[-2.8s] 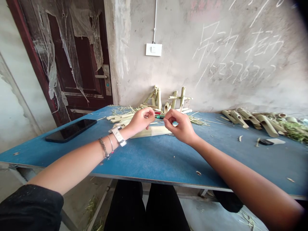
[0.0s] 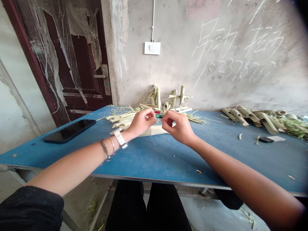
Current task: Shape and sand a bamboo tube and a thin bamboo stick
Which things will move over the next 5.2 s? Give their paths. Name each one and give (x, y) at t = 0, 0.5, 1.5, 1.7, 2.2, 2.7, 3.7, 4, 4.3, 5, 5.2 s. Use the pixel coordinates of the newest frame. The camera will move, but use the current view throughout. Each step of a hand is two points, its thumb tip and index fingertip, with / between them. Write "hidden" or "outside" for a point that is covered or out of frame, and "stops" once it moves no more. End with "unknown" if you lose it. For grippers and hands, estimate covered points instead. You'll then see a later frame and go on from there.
left hand: (155, 119)/(154, 120) (152, 115)/(150, 117) (159, 121)/(159, 120) (157, 121)/(159, 122) (158, 125)/(158, 125) (159, 123)/(159, 123) (160, 124)/(158, 124) (153, 116)/(151, 117) (154, 117)/(153, 118) (161, 122)/(159, 126) (164, 125)/(162, 129)
right hand: (166, 122)/(166, 126) (170, 118)/(172, 121) (163, 122)/(164, 125) (163, 123)/(164, 126) (162, 125)/(163, 128) (164, 124)/(163, 124) (165, 128)/(165, 129) (168, 125)/(168, 126) (163, 127)/(162, 124) stops

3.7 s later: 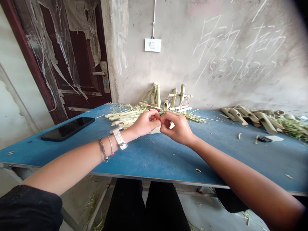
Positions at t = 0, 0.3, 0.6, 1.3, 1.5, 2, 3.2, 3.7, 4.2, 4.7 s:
left hand: (160, 122)/(158, 122) (153, 114)/(151, 116) (154, 115)/(153, 116) (161, 121)/(159, 125) (164, 124)/(162, 127) (160, 118)/(156, 125) (140, 101)/(144, 112) (160, 122)/(159, 124) (159, 123)/(158, 124) (158, 120)/(159, 120)
right hand: (165, 126)/(164, 127) (168, 123)/(168, 125) (162, 125)/(162, 123) (162, 117)/(161, 122) (161, 117)/(162, 123) (161, 121)/(165, 126) (163, 118)/(168, 126) (162, 119)/(165, 120) (163, 119)/(164, 119) (163, 123)/(162, 124)

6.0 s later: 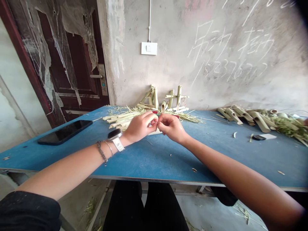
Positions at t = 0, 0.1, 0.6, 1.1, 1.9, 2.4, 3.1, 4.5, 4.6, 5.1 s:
right hand: (159, 125)/(160, 127) (159, 124)/(160, 126) (158, 122)/(161, 125) (161, 119)/(162, 122) (158, 121)/(158, 122) (157, 121)/(156, 127) (163, 119)/(163, 123) (159, 125)/(159, 128) stops

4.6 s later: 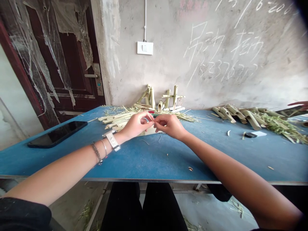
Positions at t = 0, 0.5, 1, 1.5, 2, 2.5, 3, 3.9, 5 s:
left hand: (155, 124)/(153, 121) (153, 123)/(152, 122) (151, 126)/(151, 125) (152, 122)/(151, 122) (154, 122)/(152, 121) (153, 125)/(152, 124) (151, 125)/(152, 124) (131, 120)/(132, 120) (143, 124)/(145, 127)
right hand: (155, 125)/(155, 127) (157, 124)/(155, 126) (156, 126)/(154, 128) (158, 124)/(155, 125) (157, 124)/(156, 126) (156, 125)/(156, 128) (158, 125)/(159, 127) (179, 111)/(176, 113) (185, 107)/(184, 108)

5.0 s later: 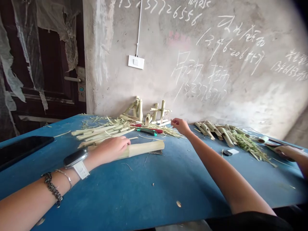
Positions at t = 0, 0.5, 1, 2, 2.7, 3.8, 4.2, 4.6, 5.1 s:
thin bamboo stick: (169, 124) (150, 137) (147, 141) (142, 135) (139, 142) (140, 140) (138, 144) (138, 143) (136, 147)
left hand: (128, 144)/(130, 147) (141, 156)/(142, 149) (136, 156)/(138, 146) (130, 139)/(124, 145) (131, 147)/(125, 155) (141, 142)/(137, 124) (141, 145)/(132, 144) (139, 143)/(126, 143) (133, 141)/(127, 143)
right hand: (172, 124)/(171, 125) (154, 128)/(155, 130) (155, 131)/(157, 134) (152, 140)/(154, 143) (148, 144)/(150, 149) (149, 144)/(148, 148) (146, 147)/(145, 151) (140, 151)/(142, 149) (137, 158)/(136, 151)

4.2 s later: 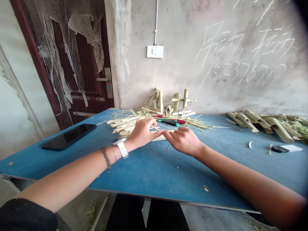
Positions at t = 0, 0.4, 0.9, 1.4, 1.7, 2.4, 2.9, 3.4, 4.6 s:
thin bamboo stick: (161, 129) (161, 128) (159, 132) (160, 132) (154, 132) (161, 135) (162, 133) (162, 133) (163, 136)
left hand: (164, 130)/(155, 129) (162, 128)/(150, 128) (156, 126)/(151, 127) (155, 123)/(159, 114) (156, 123)/(160, 120) (165, 139)/(167, 135) (160, 134)/(158, 137) (156, 133)/(151, 136) (154, 136)/(155, 140)
right hand: (169, 132)/(168, 136) (164, 135)/(165, 135) (161, 142)/(159, 136) (161, 142)/(159, 136) (161, 139)/(161, 126) (164, 136)/(160, 136) (165, 134)/(166, 135) (165, 135)/(172, 139) (166, 136)/(168, 146)

